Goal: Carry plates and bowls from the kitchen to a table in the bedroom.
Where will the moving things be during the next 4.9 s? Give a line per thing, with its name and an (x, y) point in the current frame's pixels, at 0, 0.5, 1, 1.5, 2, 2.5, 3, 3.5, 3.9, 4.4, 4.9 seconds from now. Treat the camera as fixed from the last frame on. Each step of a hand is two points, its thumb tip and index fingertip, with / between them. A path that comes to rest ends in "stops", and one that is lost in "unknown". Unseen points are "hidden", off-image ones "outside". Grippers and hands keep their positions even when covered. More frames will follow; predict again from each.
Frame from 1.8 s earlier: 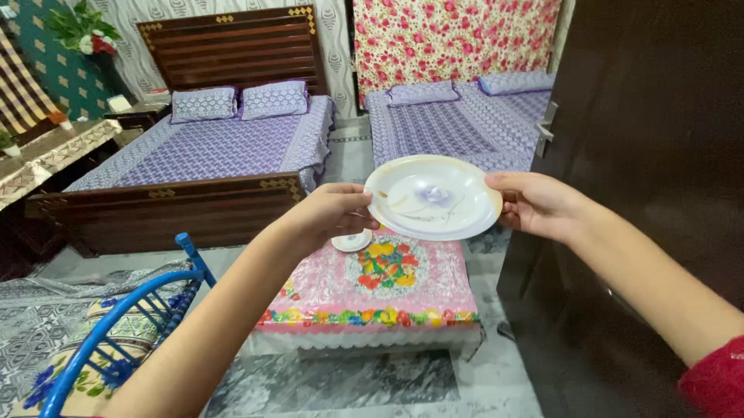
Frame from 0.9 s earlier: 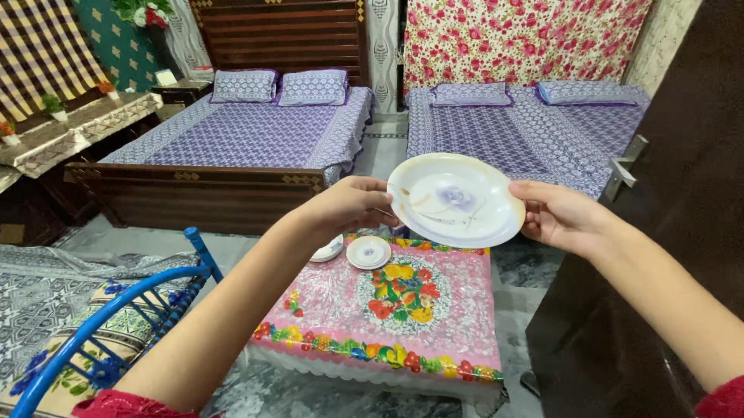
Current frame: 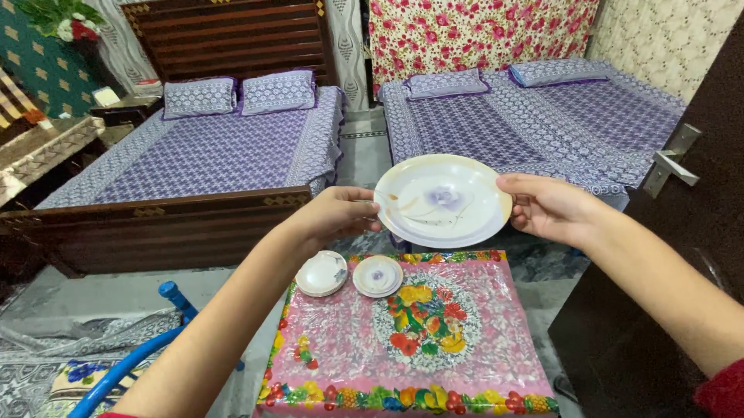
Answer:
white plate with purple flower: (443, 201) (457, 145) (453, 131) (415, 132) (403, 154) (398, 181) (392, 207) (392, 233) (389, 251) (393, 269) (395, 282)
left hand: (376, 208)/(384, 204) (399, 157)/(402, 155) (407, 137)/(410, 139) (377, 139)/(382, 138) (372, 158)/(373, 165) (371, 182)/(372, 192) (363, 207)/(366, 218) (360, 231)/(367, 243) (359, 252)/(365, 261) (366, 274)/(369, 282) (371, 290)/(375, 294)
right hand: (503, 182)/(500, 187) (502, 138)/(498, 143) (492, 134)/(489, 134) (460, 135)/(461, 139) (443, 156)/(443, 159) (433, 183)/(430, 185) (424, 206)/(422, 209) (424, 231)/(422, 232) (418, 246)/(417, 246) (416, 264)/(416, 263) (417, 278)/(419, 276)

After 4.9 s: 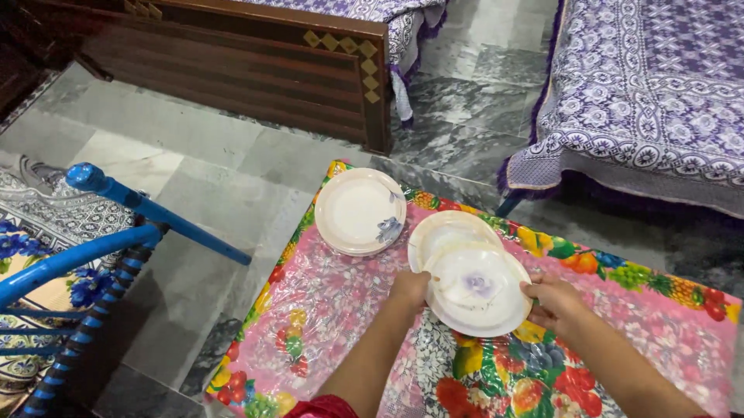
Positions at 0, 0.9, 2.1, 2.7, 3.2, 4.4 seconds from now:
white plate with purple flower: (478, 287) (467, 262) (455, 252) (471, 260) stops
left hand: (430, 276)/(434, 280) (433, 284)/(432, 290) (438, 263)/(422, 239) (480, 214)/(462, 171) (589, 89)/(537, 6) unknown
right hand: (522, 287)/(526, 282) (502, 290)/(501, 284) (496, 272)/(497, 248) (533, 223)/(546, 187) (700, 104)/outside unknown

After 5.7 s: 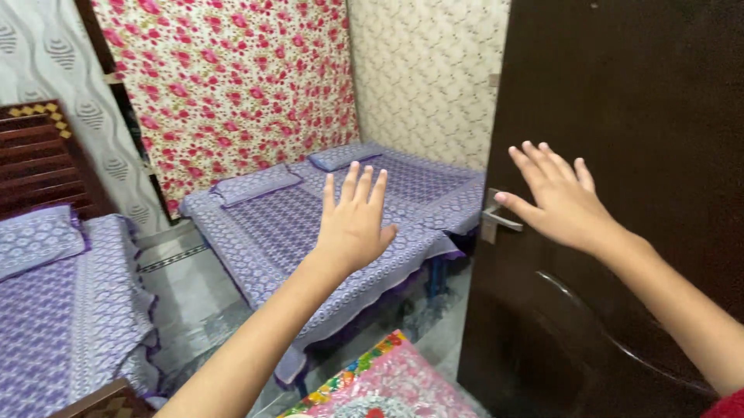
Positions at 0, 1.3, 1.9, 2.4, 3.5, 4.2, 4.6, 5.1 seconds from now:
left hand: (395, 229)/(380, 171) outside outside unknown
right hand: (500, 199)/(518, 149) outside outside unknown

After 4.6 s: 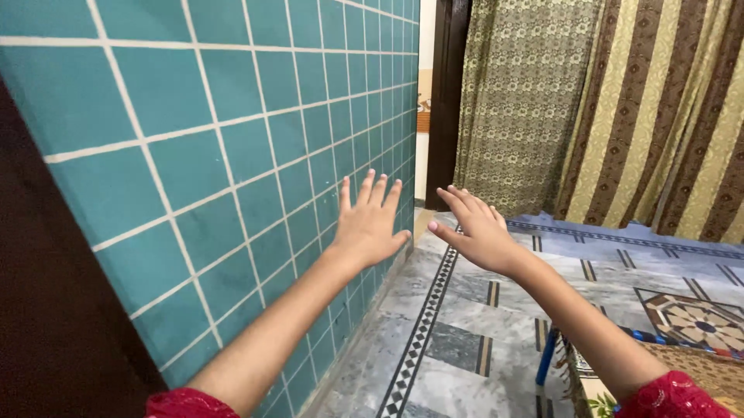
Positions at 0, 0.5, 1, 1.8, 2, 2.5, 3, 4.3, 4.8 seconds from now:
left hand: (407, 235)/(395, 180) (401, 208)/(391, 164) (395, 178)/(388, 143) (457, 151)/(451, 117) (462, 150)/(455, 118) (448, 140)/(440, 115) (456, 136)/(453, 113) (501, 125)/(499, 106) (486, 114)/(483, 96)
right hand: (432, 228)/(441, 190) (429, 203)/(438, 174) (419, 172)/(430, 149) (480, 146)/(488, 128) (486, 144)/(491, 128) (468, 138)/(475, 124) (476, 133)/(485, 121) (526, 123)/(531, 114) (507, 108)/(514, 99)

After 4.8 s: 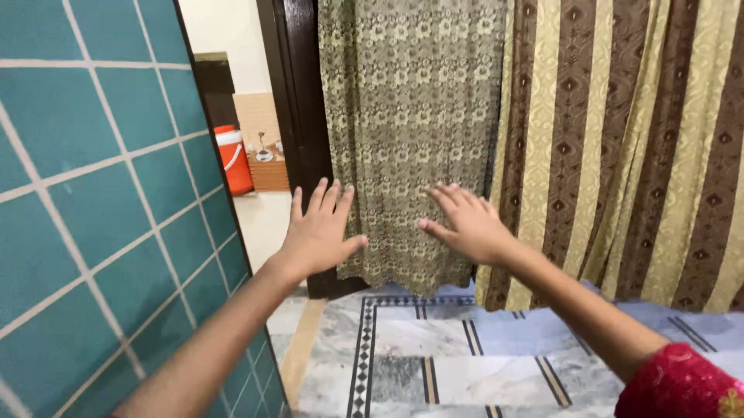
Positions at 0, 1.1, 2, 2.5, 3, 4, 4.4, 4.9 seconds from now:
left hand: (364, 241)/(346, 188) (361, 191)/(352, 155) (316, 157)/(302, 129) (316, 159)/(301, 134) (319, 151)/(300, 130) (269, 149)/(251, 130) (255, 148)/(236, 130) (243, 152)/(224, 136)
right hand: (421, 223)/(430, 187) (401, 181)/(402, 159) (344, 154)/(346, 137) (348, 135)/(347, 124) (344, 137)/(340, 126) (282, 139)/(279, 131) (270, 133)/(263, 127) (264, 134)/(255, 130)

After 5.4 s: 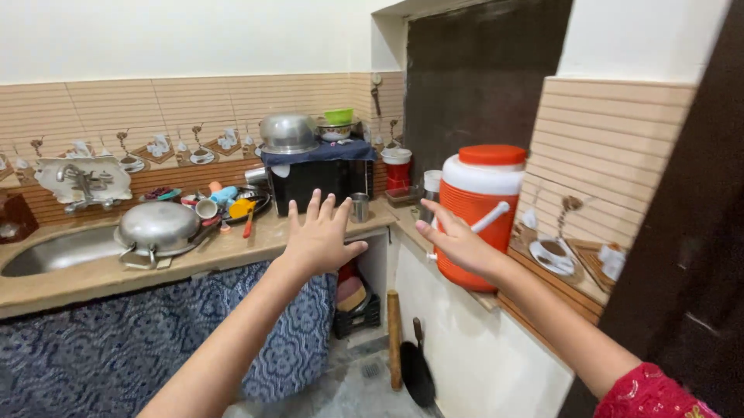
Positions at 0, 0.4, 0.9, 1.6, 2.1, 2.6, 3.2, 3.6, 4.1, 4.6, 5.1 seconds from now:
left hand: (363, 247)/(346, 197) (332, 207)/(319, 168) (300, 189)/(283, 154) (277, 171)/(249, 145) (248, 172)/(223, 151) (198, 170)/(179, 154) (195, 178)/(182, 167) (203, 176)/(190, 167) (203, 177)/(197, 173) (208, 184)/(207, 181) (223, 189)/(226, 187)
right hand: (419, 225)/(423, 204) (370, 178)/(379, 161) (336, 162)/(340, 147) (317, 146)/(315, 134) (285, 155)/(283, 142) (233, 146)/(234, 141) (227, 156)/(228, 154) (236, 158)/(237, 159) (235, 165)/(234, 165) (243, 192)/(238, 183) (255, 209)/(247, 195)

